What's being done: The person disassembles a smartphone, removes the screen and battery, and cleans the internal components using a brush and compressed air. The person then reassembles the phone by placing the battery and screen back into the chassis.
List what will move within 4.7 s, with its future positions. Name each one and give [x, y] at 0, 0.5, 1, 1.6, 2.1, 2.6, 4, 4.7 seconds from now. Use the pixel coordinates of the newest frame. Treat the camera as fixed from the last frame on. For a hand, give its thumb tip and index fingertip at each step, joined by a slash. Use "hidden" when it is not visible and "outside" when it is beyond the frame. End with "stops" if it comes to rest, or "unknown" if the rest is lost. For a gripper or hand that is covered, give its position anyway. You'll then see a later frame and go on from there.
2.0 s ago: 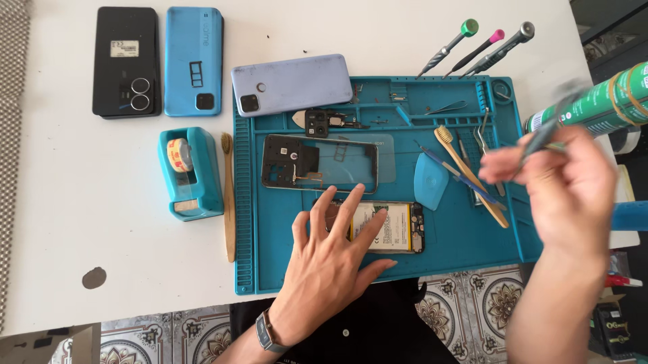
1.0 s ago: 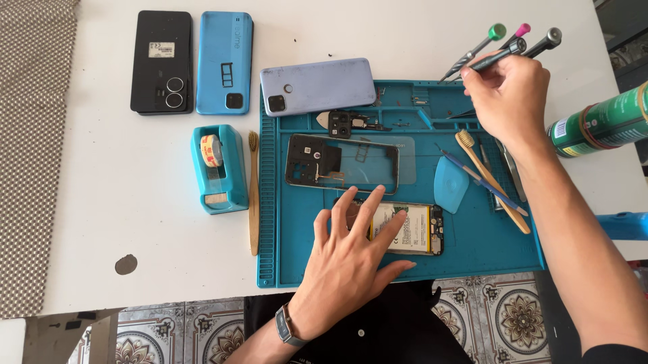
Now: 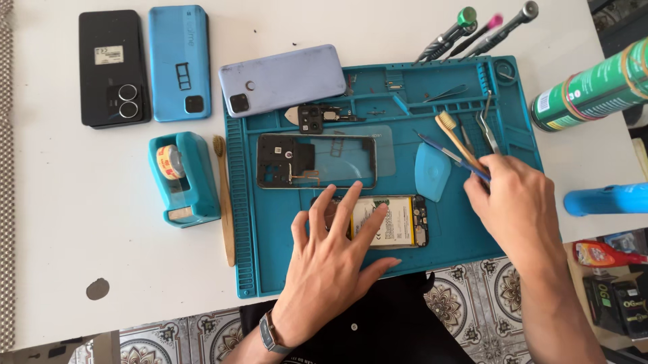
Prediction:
bamboo toothbrush with pale bristles: [470, 158] [517, 155] [510, 154] stops
blue pen-style craft knife: [461, 162] [496, 153] [490, 162] stops
light blue plastic pry card: [432, 171] [432, 171] [436, 168] [444, 139] stops
white phone battery with yellow edges: [385, 221] [385, 221] [385, 221] [380, 225] [380, 225] [378, 226] [382, 213] [295, 225]
left hand: [394, 264]/[379, 209] [396, 264]/[382, 210] [376, 250]/[352, 222] [380, 257]/[359, 220] [390, 256]/[361, 197] [391, 255]/[362, 196] [369, 251]/[335, 189] [293, 241]/[296, 228]
right hand: [471, 176]/[481, 171] [506, 177]/[521, 158] [441, 195]/[434, 170] [395, 208]/[385, 196] [397, 215]/[385, 198] [400, 213]/[389, 197] [421, 222]/[424, 213] [392, 220]/[397, 204]

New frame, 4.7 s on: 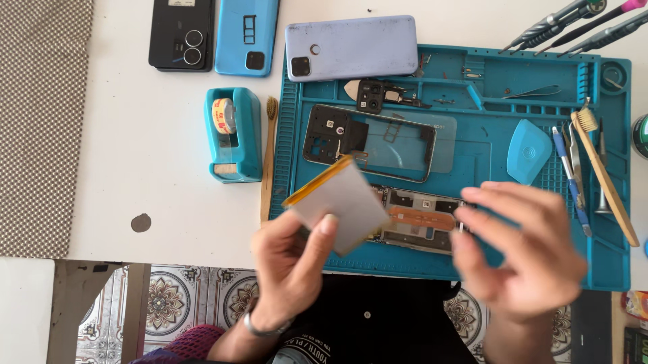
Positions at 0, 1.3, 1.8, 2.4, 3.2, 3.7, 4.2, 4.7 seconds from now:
white phone battery with yellow edges: [338, 206] [381, 248] [507, 157] [499, 163] stops
opened smartphone chassis: [410, 219] [410, 219] [410, 219] [410, 219] [417, 219] [388, 200] [373, 220] [385, 227]
left hand: [331, 222]/[337, 209] [375, 255]/[368, 231] [374, 238]/[364, 183] [395, 267]/[396, 237] [390, 272]/[386, 235] [335, 254]/[386, 167] [333, 209]/[393, 170] [413, 234]/[423, 181]
right hand: [444, 226]/[455, 211] [393, 270]/[399, 230] [513, 176]/[509, 157] [438, 266]/[447, 203] [424, 255]/[443, 195] [395, 248]/[449, 202] [403, 248]/[417, 222] [432, 257]/[437, 245]

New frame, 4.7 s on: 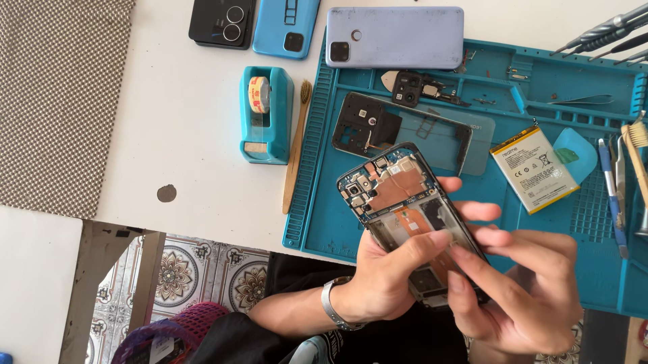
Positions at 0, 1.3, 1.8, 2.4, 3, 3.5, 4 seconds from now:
bamboo toothbrush with pale bristles: [642, 182] [642, 182] [642, 182] [642, 182] [642, 182] [642, 182] [636, 194]
opened smartphone chassis: [412, 224] [458, 236] [471, 247] [457, 253] [437, 243] [415, 242] [412, 243]
left hand: [440, 235]/[455, 181] [473, 262]/[486, 213] [477, 284]/[488, 214] [464, 284]/[484, 230] [425, 260]/[452, 209] [370, 204]/[453, 208] [373, 196]/[464, 213]
right hand: [455, 260]/[463, 248] [504, 212]/[519, 204] [501, 211]/[523, 211] [505, 223]/[520, 211] outside outside outside

